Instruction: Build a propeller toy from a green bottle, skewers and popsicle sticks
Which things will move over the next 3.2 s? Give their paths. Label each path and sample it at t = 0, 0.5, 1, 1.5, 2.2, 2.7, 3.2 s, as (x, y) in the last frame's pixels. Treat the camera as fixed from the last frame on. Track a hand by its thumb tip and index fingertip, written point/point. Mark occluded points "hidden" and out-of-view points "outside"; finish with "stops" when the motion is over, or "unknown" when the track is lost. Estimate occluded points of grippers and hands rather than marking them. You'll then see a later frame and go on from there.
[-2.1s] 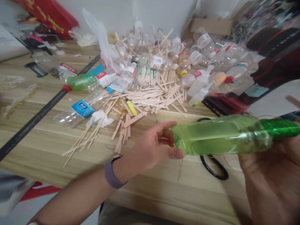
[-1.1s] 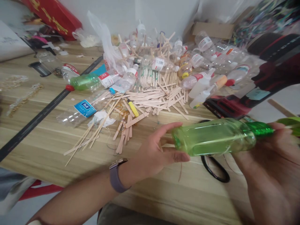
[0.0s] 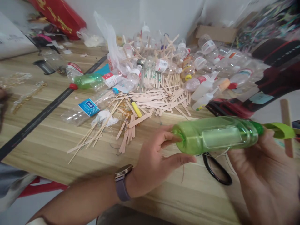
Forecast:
green bottle propeller toy with skewer: (217, 134) (206, 135) (205, 134) (206, 133) (212, 135) (216, 138) (217, 140)
left hand: (197, 159)/(183, 143) (195, 158)/(182, 143) (194, 154)/(180, 146) (192, 150)/(180, 141) (173, 147)/(179, 147) (176, 152)/(182, 152) (176, 156)/(182, 157)
right hand: (255, 130)/(265, 125) (237, 122)/(240, 126) (238, 125)/(237, 123) (240, 122)/(240, 124) (244, 124)/(247, 129) (240, 127)/(227, 123) (234, 128)/(226, 120)

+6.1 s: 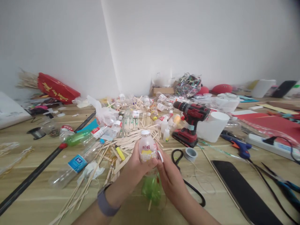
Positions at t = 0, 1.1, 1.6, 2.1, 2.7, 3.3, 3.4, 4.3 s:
small pink-labelled bottle propeller toy: (147, 149) (132, 155) (132, 157) (102, 142) (130, 158) (133, 160) (132, 159) (122, 157)
white plastic pull ring on a string: (160, 156) (168, 157) (183, 154) (171, 157) (157, 161) (158, 155) (156, 153) hidden
left hand: (157, 158)/(151, 142) (137, 157)/(136, 149) (137, 159)/(136, 150) (110, 140)/(108, 137) (133, 156)/(137, 154) (137, 158)/(137, 154) (134, 155)/(137, 153) (124, 152)/(127, 147)
right hand: (157, 159)/(152, 144) (170, 154)/(165, 158) (187, 151)/(184, 158) unknown

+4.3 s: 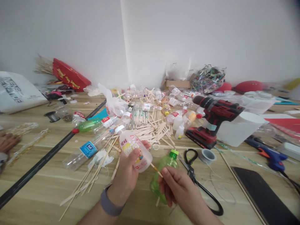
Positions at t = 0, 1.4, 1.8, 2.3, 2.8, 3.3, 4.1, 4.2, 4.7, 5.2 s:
small pink-labelled bottle propeller toy: (135, 151) (138, 149) (139, 149) (152, 159) (135, 140) (135, 140) (118, 135) (110, 132) (141, 147) (145, 149)
white plastic pull ring on a string: hidden hidden (147, 145) (163, 163) (205, 168) (216, 148) (242, 150) outside (176, 146) (170, 154)
left hand: (138, 146)/(141, 141) (139, 145)/(139, 138) (140, 145)/(143, 141) (161, 161)/(157, 154) (145, 149)/(135, 137) (146, 147)/(134, 134) (128, 134)/(119, 129) (122, 131)/(113, 126) (151, 154)/(142, 141) (155, 157)/(145, 144)
right hand: (160, 167)/(159, 184) (162, 169)/(160, 187) (158, 173)/(161, 193) (163, 168)/(161, 169) (211, 160)/(215, 175) (224, 144)/(221, 156) (250, 141)/(256, 148) (299, 153)/outside (177, 149)/(171, 149) (173, 152)/(169, 157)

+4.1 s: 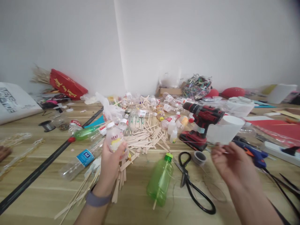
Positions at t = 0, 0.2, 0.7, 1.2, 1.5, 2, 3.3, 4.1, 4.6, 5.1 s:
small pink-labelled bottle propeller toy: (115, 141) (108, 138) (136, 150) (141, 153) (137, 155) (132, 156) (130, 152) (132, 153) (133, 155) (137, 154)
white plastic pull ring on a string: (224, 149) (271, 158) (168, 148) (162, 155) (167, 152) (154, 154) (153, 146) hidden hidden (145, 148)
left hand: (125, 139)/(116, 134) (118, 136)/(110, 133) (146, 157)/(138, 145) (149, 160)/(140, 148) (137, 151)/(144, 152) (128, 152)/(139, 149) (128, 148)/(134, 144) (130, 148)/(137, 146) (132, 149)/(138, 148) (135, 149)/(142, 152)
right hand: (229, 140)/(234, 146) (268, 148)/(284, 158) (168, 151)/(164, 151) (165, 153)/(162, 158) (167, 150)/(164, 153) (158, 159)/(158, 151) (144, 177)/(147, 190) (146, 177)/(146, 196) (147, 177)/(144, 196) (145, 178)/(147, 195)

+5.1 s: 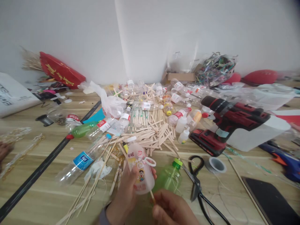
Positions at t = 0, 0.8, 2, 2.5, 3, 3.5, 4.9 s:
small pink-labelled bottle propeller toy: (140, 167) (142, 166) (128, 154) (140, 162) (142, 165) (128, 156) (123, 152)
white plastic pull ring on a string: (150, 162) (151, 160) (256, 172) (222, 179) (200, 175) (287, 183) hidden
left hand: (136, 166)/(146, 164) (140, 172)/(150, 162) (133, 157)/(133, 150) (145, 167)/(144, 158) (148, 175)/(147, 158) (134, 163)/(130, 148) (131, 156)/(123, 142)
right hand: (150, 205)/(152, 215) (161, 185)/(154, 218) (252, 166)/(253, 170) (227, 169)/(221, 182) (200, 165)/(197, 173) (294, 168)/outside unknown

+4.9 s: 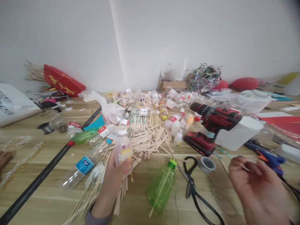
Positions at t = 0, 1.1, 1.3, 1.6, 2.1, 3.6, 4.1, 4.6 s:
small pink-labelled bottle propeller toy: (123, 153) (119, 152) (110, 151) (119, 154) (125, 157) hidden (113, 102) hidden
white plastic pull ring on a string: hidden (192, 163) (206, 159) (195, 157) hidden hidden hidden hidden
left hand: (130, 156)/(123, 145) (121, 155)/(124, 153) (112, 151)/(114, 149) (119, 154)/(125, 153) (124, 158)/(131, 154) unknown

